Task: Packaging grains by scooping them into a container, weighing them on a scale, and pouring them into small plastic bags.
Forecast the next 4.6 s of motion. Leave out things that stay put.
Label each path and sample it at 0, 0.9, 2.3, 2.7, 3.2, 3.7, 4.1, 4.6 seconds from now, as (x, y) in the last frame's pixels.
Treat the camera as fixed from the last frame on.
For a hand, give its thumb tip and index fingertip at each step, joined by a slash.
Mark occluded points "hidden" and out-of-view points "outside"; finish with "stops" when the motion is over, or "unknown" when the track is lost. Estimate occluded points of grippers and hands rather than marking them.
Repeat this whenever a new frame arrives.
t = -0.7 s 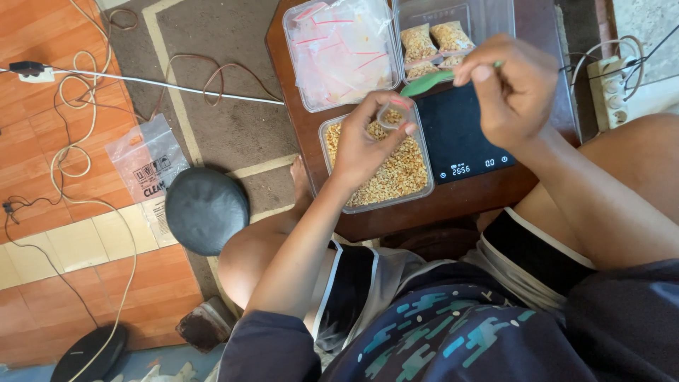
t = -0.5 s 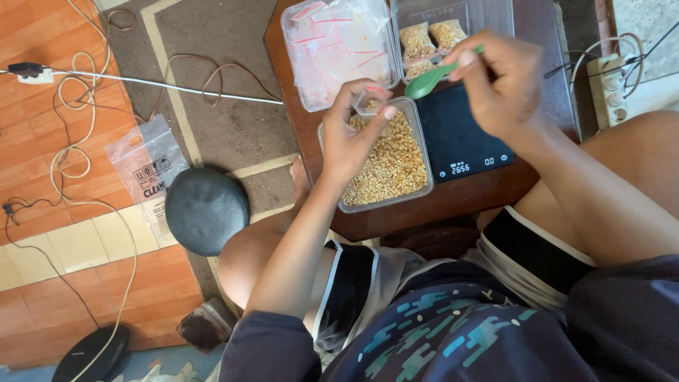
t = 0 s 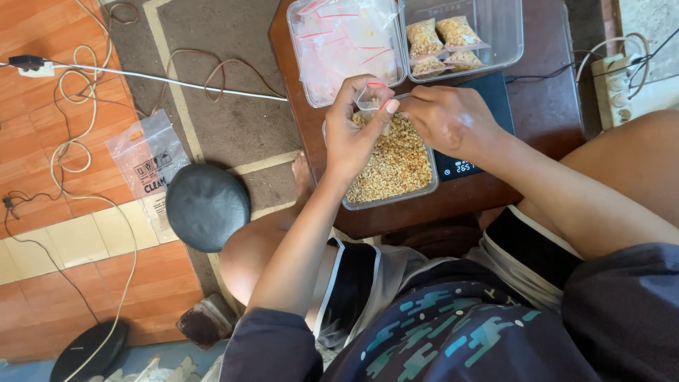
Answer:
green plastic spoon: (429, 90) (411, 116) (423, 88) (445, 60) (430, 84) (418, 104) (409, 119) (415, 118)
small clear zip bag with red seal: (372, 97) (375, 97) (399, 118) (386, 107) (373, 98) (374, 99) stops
left hand: (395, 101)/(382, 85) (400, 108)/(384, 85) (419, 131)/(412, 109) (408, 117)/(399, 97) (394, 105)/(382, 88) (396, 108)/(383, 90) stops
right hand: (410, 111)/(408, 115) (425, 99)/(418, 102) (454, 66)/(441, 70) (490, 36)/(474, 41) (421, 107)/(409, 105) (418, 115)/(411, 113) (417, 109)/(419, 117) (425, 103)/(420, 107)

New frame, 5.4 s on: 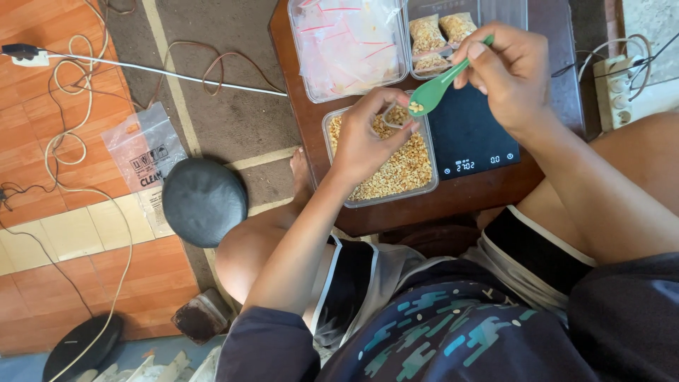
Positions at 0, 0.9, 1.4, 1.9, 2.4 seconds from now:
green plastic spoon: (441, 83) (406, 107) (410, 109) (413, 112) (420, 113)
small clear zip bag with red seal: (397, 115) (372, 96) (374, 98) stops
left hand: (415, 126)/(408, 101) (394, 100)/(384, 84) (398, 101)/(386, 87) (400, 104)/(388, 89) (399, 109)/(390, 92)
right hand: (468, 51)/(456, 58) (422, 95)/(415, 103) (411, 112)/(414, 118) (419, 92)/(415, 102) (436, 90)/(422, 97)

